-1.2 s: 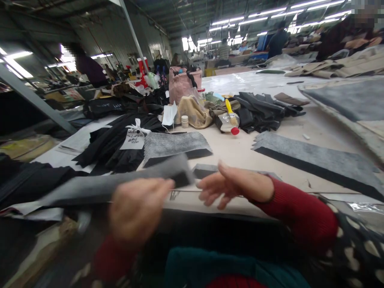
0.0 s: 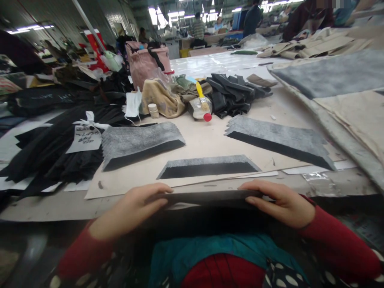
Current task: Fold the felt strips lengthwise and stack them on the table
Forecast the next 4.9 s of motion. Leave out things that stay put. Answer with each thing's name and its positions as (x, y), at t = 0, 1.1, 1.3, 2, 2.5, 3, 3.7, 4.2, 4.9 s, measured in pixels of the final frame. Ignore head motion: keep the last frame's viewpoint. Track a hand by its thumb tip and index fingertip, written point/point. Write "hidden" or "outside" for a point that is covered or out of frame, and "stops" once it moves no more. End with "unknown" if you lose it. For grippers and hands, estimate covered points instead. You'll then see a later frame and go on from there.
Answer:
grey felt strip with black edge: (207, 198) (211, 167) (211, 167) (205, 166) (204, 167) (206, 166) (204, 165) stops
left hand: (167, 200)/(174, 192) (167, 171)/(168, 160) (167, 172)/(168, 160) (168, 172)/(168, 161) (168, 171)/(170, 165) (166, 173)/(171, 169) (248, 171)/(249, 173) (248, 172)/(253, 172) (248, 173)/(253, 171)
right hand: (250, 199)/(239, 190) (245, 166)/(246, 151) (245, 165)/(245, 151) (246, 165)/(243, 151) (246, 164)/(242, 150) (250, 168)/(244, 165) (262, 158)/(253, 156) (261, 163)/(256, 165) (257, 163)/(258, 163)

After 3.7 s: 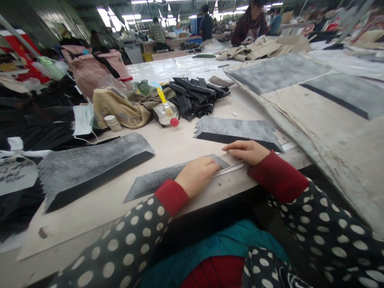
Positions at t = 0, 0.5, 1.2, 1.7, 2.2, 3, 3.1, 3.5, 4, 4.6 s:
left hand: (216, 171)/(219, 172) (217, 172)/(222, 170) (217, 172)/(222, 169) (217, 172)/(221, 170) (218, 172)/(222, 170) (217, 172)/(222, 169) (217, 172)/(222, 169) (216, 173)/(222, 169) (212, 169)/(222, 165) (212, 168)/(215, 167)
right hand: (227, 155)/(220, 154) (228, 160)/(224, 162) (224, 161)/(225, 161) (224, 163)/(227, 165) (228, 165)/(226, 165) (230, 172)/(223, 170) (232, 173)/(223, 168) (228, 164)/(219, 162) (225, 166)/(218, 165) (225, 164)/(214, 161)

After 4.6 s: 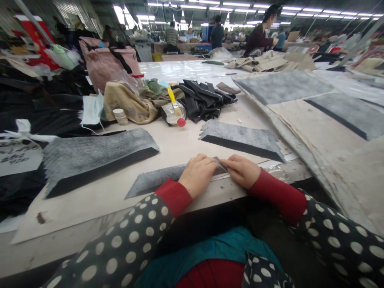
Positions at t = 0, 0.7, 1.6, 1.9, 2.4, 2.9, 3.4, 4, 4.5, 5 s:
grey felt strip with black edge: (175, 174) (173, 173) (171, 174) (172, 173) (178, 166) (178, 165) (179, 165) (198, 165) (198, 167) (191, 168)
left hand: (215, 170)/(219, 169) (214, 171)/(218, 169) (209, 166)/(209, 160) (208, 165)/(209, 160) (212, 158)/(215, 150) (208, 155)/(214, 153) (209, 156)/(213, 158) (197, 157)/(203, 156) (196, 159)/(202, 161) (183, 162)/(191, 160)
right hand: (228, 168)/(217, 164) (224, 167)/(214, 163) (219, 165)/(216, 160) (220, 165)/(214, 158) (221, 155)/(214, 151) (224, 156)/(215, 152) (225, 156)/(218, 158) (214, 159)/(218, 158) (209, 164)/(207, 163) (203, 162)/(198, 160)

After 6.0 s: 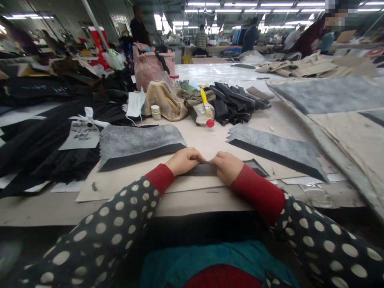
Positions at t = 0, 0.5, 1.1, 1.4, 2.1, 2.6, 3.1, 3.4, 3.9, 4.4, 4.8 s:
grey felt strip with black edge: (208, 170) (201, 168) (197, 169) (202, 169) (237, 190) (239, 189) (239, 191) (242, 192) (242, 192) (244, 192) (246, 193)
left hand: (199, 162)/(205, 163) (188, 162)/(194, 157) (186, 162)/(194, 164) (189, 169)/(194, 164) (210, 159)/(215, 142) (210, 154)/(213, 138) (206, 152)/(210, 148) (205, 152)/(210, 153) (207, 153)/(209, 155) (205, 153)/(210, 155) (212, 156)/(209, 158)
right hand: (218, 167)/(210, 166) (209, 166)/(207, 164) (203, 167)/(201, 169) (214, 168)/(207, 167) (238, 173)/(232, 169) (219, 162)/(213, 145) (216, 154)/(211, 151) (216, 154)/(212, 152) (218, 154)/(213, 154) stops

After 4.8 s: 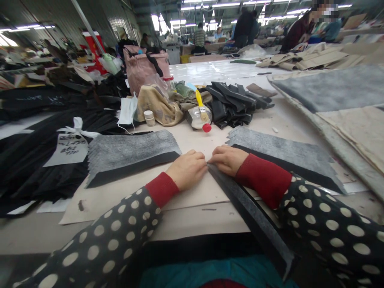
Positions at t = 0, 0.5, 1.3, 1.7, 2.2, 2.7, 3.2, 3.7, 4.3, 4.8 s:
grey felt strip with black edge: (247, 210) (247, 208) (246, 212) (247, 213) (224, 169) (252, 167) (246, 170) (248, 171) (249, 168) (207, 164)
left hand: (208, 167)/(206, 168) (211, 167)/(212, 163) (212, 167)/(213, 168) (217, 170)/(214, 169) (198, 165)/(197, 168) (201, 164)/(202, 166) (198, 163)/(202, 162) (196, 164)/(201, 166) (198, 167)/(199, 169) (188, 154)/(187, 159)
right hand: (216, 163)/(208, 164) (223, 157)/(217, 155) (224, 166)/(219, 169) (225, 171)/(226, 163) (221, 164)/(216, 163) (219, 168)/(211, 167) (209, 169)/(206, 164) (208, 170)/(204, 166) (205, 169)/(210, 164) (212, 156)/(214, 160)

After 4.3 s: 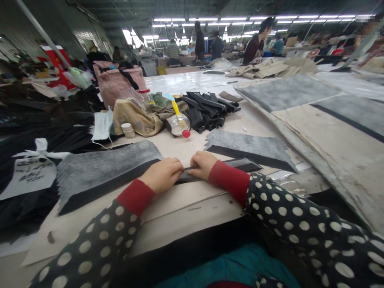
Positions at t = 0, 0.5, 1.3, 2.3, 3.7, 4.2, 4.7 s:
grey felt strip with black edge: (225, 166) (188, 168) (190, 165) (198, 71) hidden hidden hidden
grey felt strip with black edge: hidden hidden hidden (239, 152) (254, 149) (249, 148) (225, 152)
left hand: (181, 172)/(183, 174) (170, 162)/(170, 166) (155, 159)/(156, 164) (155, 157)/(159, 156) (218, 154)/(218, 150) (218, 154)/(218, 151) (169, 167)/(175, 160)
right hand: (188, 173)/(192, 168) (192, 160)/(195, 164) (220, 161)/(222, 166) (225, 84)/(222, 92) (227, 143)/(229, 149) unknown

